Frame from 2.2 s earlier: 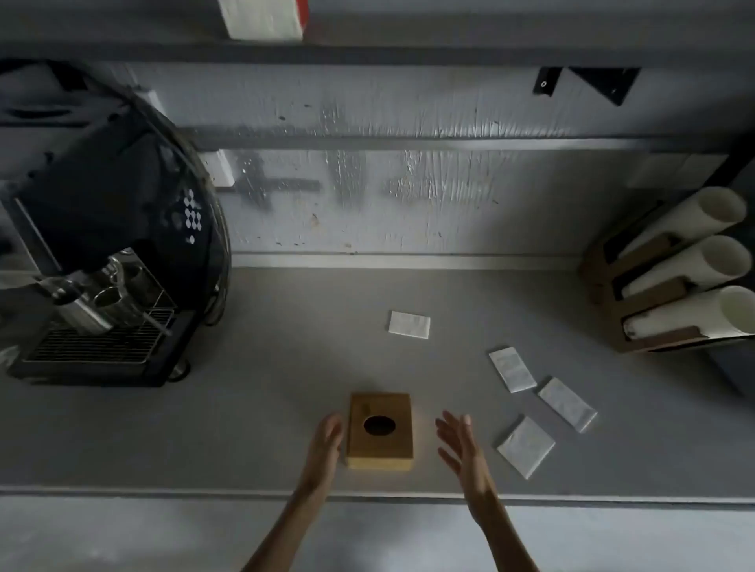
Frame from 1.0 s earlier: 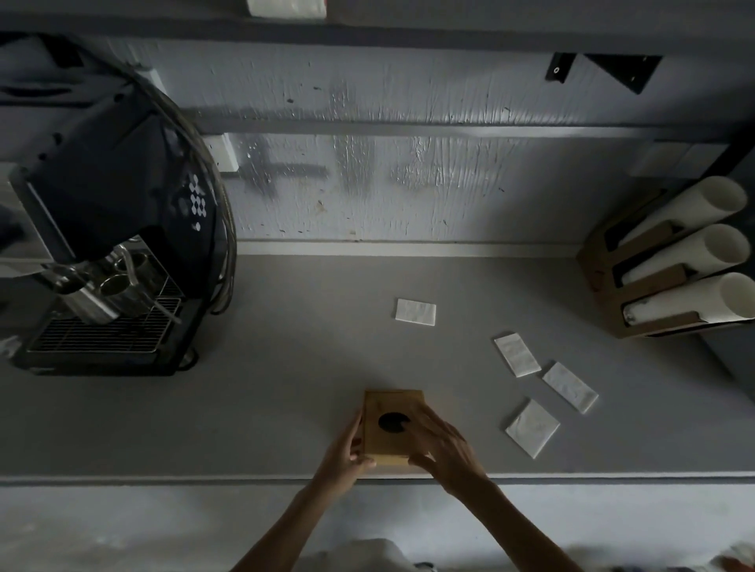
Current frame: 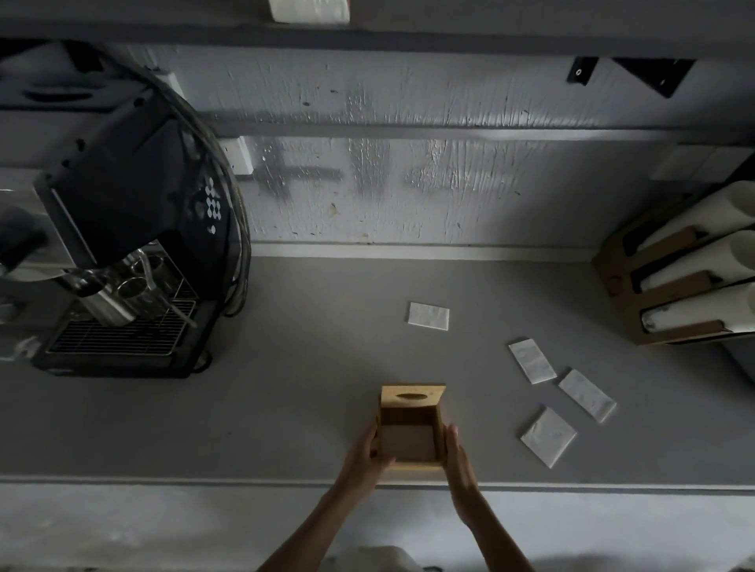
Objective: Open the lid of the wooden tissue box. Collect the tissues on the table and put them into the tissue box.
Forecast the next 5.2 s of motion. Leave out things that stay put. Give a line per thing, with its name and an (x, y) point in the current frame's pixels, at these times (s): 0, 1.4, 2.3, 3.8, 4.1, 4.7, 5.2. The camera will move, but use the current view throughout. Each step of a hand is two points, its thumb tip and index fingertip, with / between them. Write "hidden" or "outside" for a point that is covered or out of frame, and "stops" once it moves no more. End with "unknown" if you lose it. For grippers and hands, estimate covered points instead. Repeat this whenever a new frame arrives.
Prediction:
folded white tissue: (549, 436) (549, 436) (549, 436) (538, 436) (542, 432) (582, 388) (581, 392)
left hand: (394, 462)/(390, 421) (396, 439)/(390, 419) (386, 455)/(384, 431) (384, 453)/(372, 431) stops
right hand: (452, 426)/(430, 421) (443, 433)/(433, 412) (446, 438)/(438, 427) (550, 435)/(560, 433) (554, 436)/(556, 434) (593, 382)/(585, 375) (598, 386)/(590, 379)

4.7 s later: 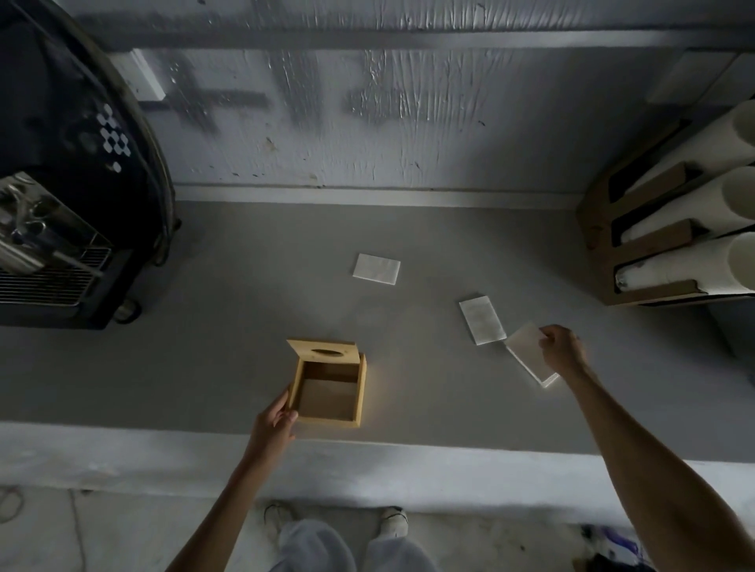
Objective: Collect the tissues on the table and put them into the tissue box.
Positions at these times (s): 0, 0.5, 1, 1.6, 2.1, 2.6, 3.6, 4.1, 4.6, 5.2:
folded white tissue: (531, 351) (529, 356) (526, 360) (532, 368) (483, 317) (481, 325) (370, 261) (369, 255) (378, 267) (387, 303)
right hand: (545, 346)/(539, 338) (550, 350)/(543, 342) (539, 358)/(540, 347) (537, 365)/(544, 364) (486, 321)/(495, 315) (475, 320)/(495, 321) (370, 255)/(371, 248) (367, 251)/(363, 239) (375, 260)/(376, 253) (383, 299)/(396, 286)

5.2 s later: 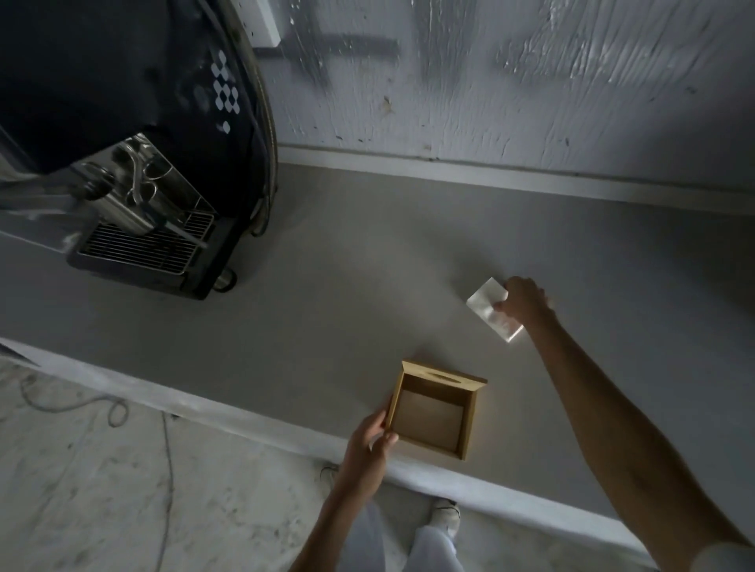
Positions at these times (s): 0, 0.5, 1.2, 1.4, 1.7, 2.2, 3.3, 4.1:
folded white tissue: (495, 309) (522, 443) (573, 476) (548, 473) (548, 461) (545, 465) (535, 472) (533, 475)
left hand: (396, 434)/(390, 403) (394, 436)/(383, 411) (549, 477)/(549, 469) (544, 481)/(530, 459) (535, 466)/(541, 456) (530, 471)/(544, 453) (514, 468)/(516, 453) (501, 468)/(509, 448)
right hand: (494, 306)/(510, 290) (527, 442)/(544, 436) (590, 503)/(597, 477) (565, 487)/(577, 455) (561, 478)/(579, 438) (560, 491)/(572, 448) (567, 493)/(565, 474) (564, 496)/(565, 477)

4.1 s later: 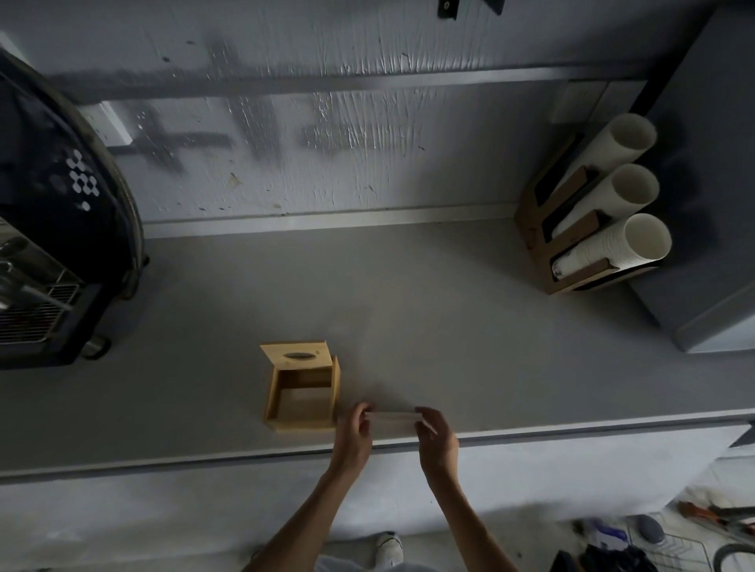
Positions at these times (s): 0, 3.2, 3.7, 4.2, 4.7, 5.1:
folded white tissue: (393, 419) hidden hidden (306, 401) (310, 399) (312, 399)
left hand: (368, 421)/(373, 405) (273, 428)/(279, 426) (279, 433)/(284, 408) (275, 406)/(281, 382) (282, 395)/(285, 406) (290, 402)/(282, 398)
right hand: (418, 427)/(414, 411) (292, 399)/(292, 396) unknown

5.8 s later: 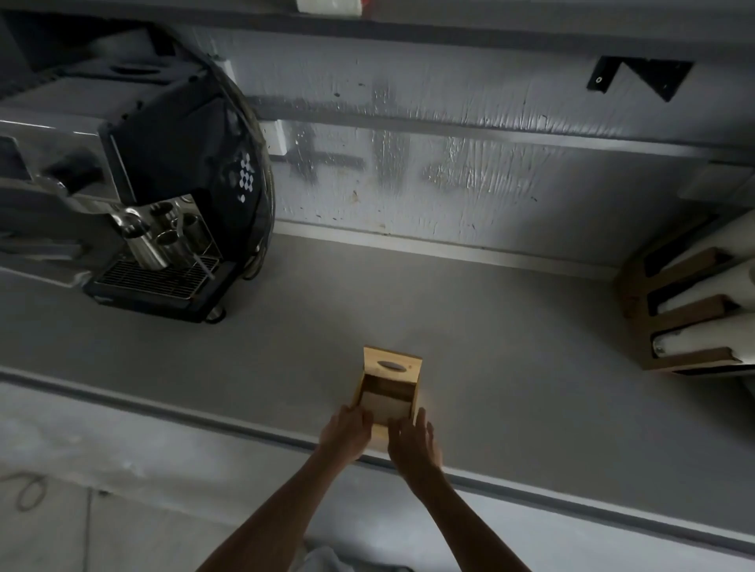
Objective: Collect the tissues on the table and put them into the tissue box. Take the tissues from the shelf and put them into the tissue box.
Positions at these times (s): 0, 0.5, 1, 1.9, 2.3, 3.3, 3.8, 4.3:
left hand: (370, 409)/(367, 419) (353, 375)/(360, 382) (339, 368)/(344, 374) (278, 188)/(289, 190) (195, 53)/(218, 54) outside outside outside
right hand: (395, 420)/(399, 418) (423, 408)/(403, 396) (410, 406)/(427, 398) (355, 217)/(359, 205) (310, 94)/(316, 79) outside outside outside

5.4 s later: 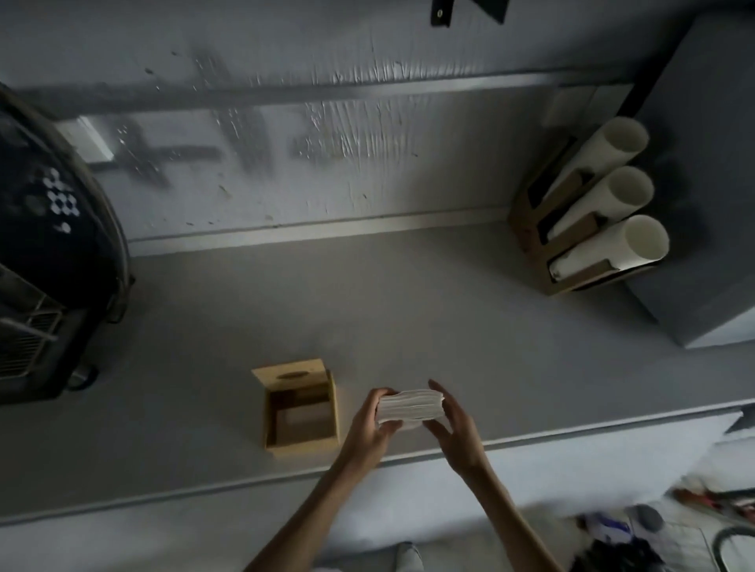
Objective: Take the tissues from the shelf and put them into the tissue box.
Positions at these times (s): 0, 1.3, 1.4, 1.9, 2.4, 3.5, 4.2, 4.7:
thick stack of white tissues: (409, 407) (415, 420) (414, 419) (409, 421) (410, 422) (424, 439) (291, 412) (296, 409)
left hand: (402, 425)/(397, 399) (400, 439)/(399, 403) (401, 441)/(398, 402) (395, 429)/(394, 400) (395, 429)/(389, 406) (407, 446)/(403, 438) (261, 416)/(258, 432) (265, 405)/(266, 407)
right hand: (425, 423)/(430, 385) (428, 438)/(441, 389) (425, 441)/(431, 397) (428, 431)/(428, 404) (428, 431)/(432, 406) (443, 433)/(439, 428) (315, 409)/(320, 397) (320, 400)/(321, 399)

